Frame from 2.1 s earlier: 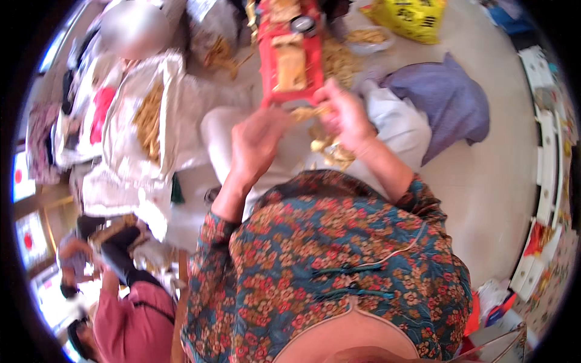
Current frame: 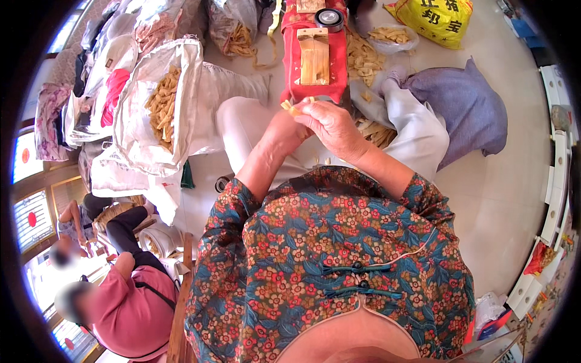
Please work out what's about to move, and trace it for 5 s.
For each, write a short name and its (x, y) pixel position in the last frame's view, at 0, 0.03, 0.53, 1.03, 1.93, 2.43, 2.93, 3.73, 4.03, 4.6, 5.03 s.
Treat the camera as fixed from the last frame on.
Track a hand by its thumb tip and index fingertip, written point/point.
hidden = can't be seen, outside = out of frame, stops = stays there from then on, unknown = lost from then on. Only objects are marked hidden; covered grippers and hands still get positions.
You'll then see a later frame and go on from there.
long pale yellow tofu skin strip: (298, 106) (298, 108) (309, 110) (312, 100) (317, 91) (308, 116) (315, 71) (302, 107) (298, 121) (305, 118) (311, 110)
left hand: (310, 101)/(318, 105) (309, 101)/(317, 103) (297, 108)/(304, 93) (305, 101)/(313, 99) (290, 93)/(293, 90) (295, 114)/(299, 103) (302, 74)/(303, 70) (311, 111)/(316, 123) (308, 115)/(315, 116) (300, 115)/(303, 103) (308, 117)/(315, 112)
right hand: (301, 115)/(303, 111) (301, 115)/(303, 111) (315, 92)/(308, 107) (319, 106)/(314, 105) (337, 88)/(335, 96) (310, 122)/(319, 122) (327, 73)/(332, 76) (316, 103)/(317, 98) (305, 129)/(306, 126) (307, 106)/(310, 115) (319, 108)/(317, 107)

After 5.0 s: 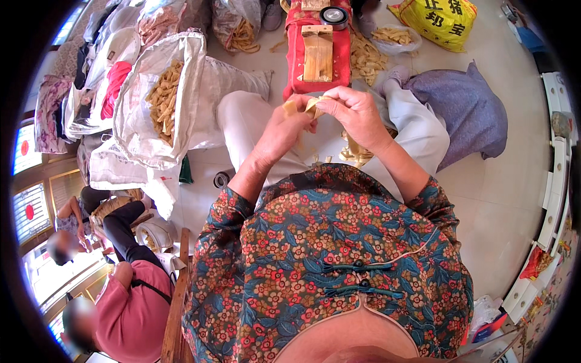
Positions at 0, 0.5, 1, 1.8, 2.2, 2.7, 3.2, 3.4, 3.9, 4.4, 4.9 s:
long pale yellow tofu skin strip: (313, 105) (312, 98) (325, 102) (315, 76) (316, 61) (343, 77) (313, 109) (305, 120) (310, 112) (314, 108) (315, 100)
small bunch of tofu skin knots: hidden hidden hidden hidden (291, 64) (231, 69) hidden hidden hidden hidden hidden
left hand: (310, 113)/(317, 107) (316, 104)/(316, 112) (308, 103)/(303, 100) (305, 78)/(308, 77) (306, 64)/(305, 64) (238, 71)/(217, 65) (300, 110)/(322, 122) (304, 108)/(318, 111) (300, 114)/(306, 101) (308, 112)/(314, 107) (309, 111)/(314, 106)
right hand: (322, 103)/(319, 103) (323, 101)/(318, 101) (340, 86)/(342, 92) (326, 76)/(330, 83) (325, 61)/(331, 67) (344, 78)/(348, 84) (314, 124)/(314, 115) (307, 138)/(306, 132) (315, 101)/(314, 110) (316, 115)/(321, 110) (322, 106)/(316, 102)

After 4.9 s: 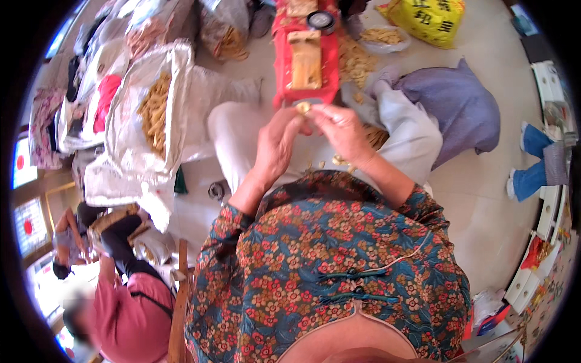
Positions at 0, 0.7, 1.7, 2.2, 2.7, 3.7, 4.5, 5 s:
long pale yellow tofu skin strip: (303, 108) hidden (303, 68) (315, 79) (299, 122) (303, 106) (318, 105) (301, 117)
left hand: (297, 120)/(302, 115) (300, 130)/(307, 111) (291, 70)/(293, 71) (287, 88)/(285, 97) (301, 114)/(311, 118) (296, 109)/(300, 102) (299, 107)/(299, 117) (293, 120)/(297, 109)
right hand: (311, 115)/(304, 110) (303, 127)/(306, 127) (314, 69)/(319, 75) (321, 83)/(325, 84) (297, 123)/(297, 121) (308, 112)/(306, 111) (326, 83)/(328, 90) (306, 117)/(312, 121)

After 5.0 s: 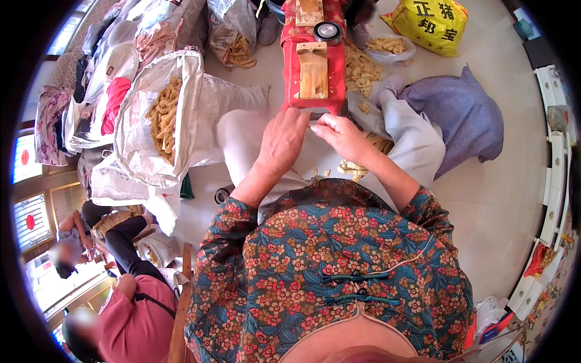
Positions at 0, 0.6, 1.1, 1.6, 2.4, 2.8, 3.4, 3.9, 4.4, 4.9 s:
long pale yellow tofu skin strip: (310, 125) (313, 90) (321, 85) (305, 144) (304, 134) (311, 123) (320, 127) (314, 141) (296, 123) (297, 131)
left hand: (302, 129)/(306, 118) (301, 93)/(305, 89) (301, 81)/(294, 80) (314, 133)/(317, 141) (300, 131)/(305, 116) (303, 123)/(307, 119) (309, 123)/(310, 135) (313, 139)/(314, 122) (284, 118)/(288, 102) (281, 114)/(292, 116)
right hand: (315, 126)/(320, 130) (325, 91)/(330, 97) (326, 81)/(335, 88) (301, 148)/(301, 141) (306, 126)/(311, 129) (315, 125)/(310, 123) (321, 109)/(319, 113) (314, 113)/(315, 120) (307, 131)/(307, 139) (309, 145)/(313, 153)

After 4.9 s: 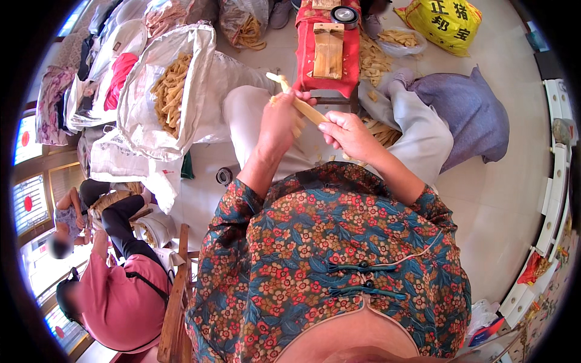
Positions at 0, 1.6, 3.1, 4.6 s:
long pale yellow tofu skin strip: (307, 110) (317, 97) hidden (322, 84)
left hand: (291, 92)/(303, 95) (312, 101)/(313, 96) (315, 112)/(317, 102) (310, 84)/(315, 91)
right hand: (319, 124)/(322, 133) (328, 99)/(319, 101) (318, 110)/(324, 105) (332, 82)/(319, 83)

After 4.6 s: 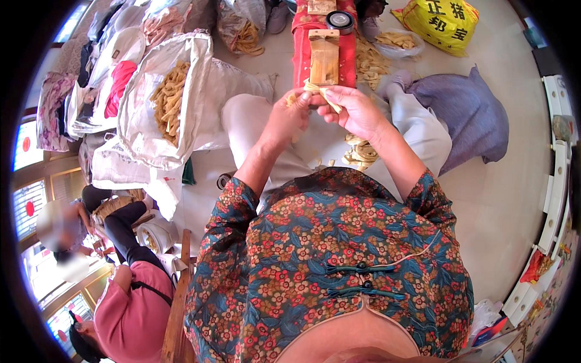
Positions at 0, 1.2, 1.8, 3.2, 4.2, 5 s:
long pale yellow tofu skin strip: (320, 92) (284, 111) (295, 150) hidden hidden hidden
long pale yellow tofu skin strip: hidden hidden hidden hidden (288, 181) (314, 116)
left hand: (308, 92)/(313, 98) (288, 115)/(298, 111) (307, 162)/(306, 156) (254, 110)/(276, 116) (281, 110)/(297, 113) (306, 106)/(316, 97)
right hand: (330, 89)/(317, 90) (300, 124)/(306, 136) (307, 140)/(319, 157) (346, 136)/(346, 138) (316, 206)/(310, 201) (313, 118)/(309, 108)

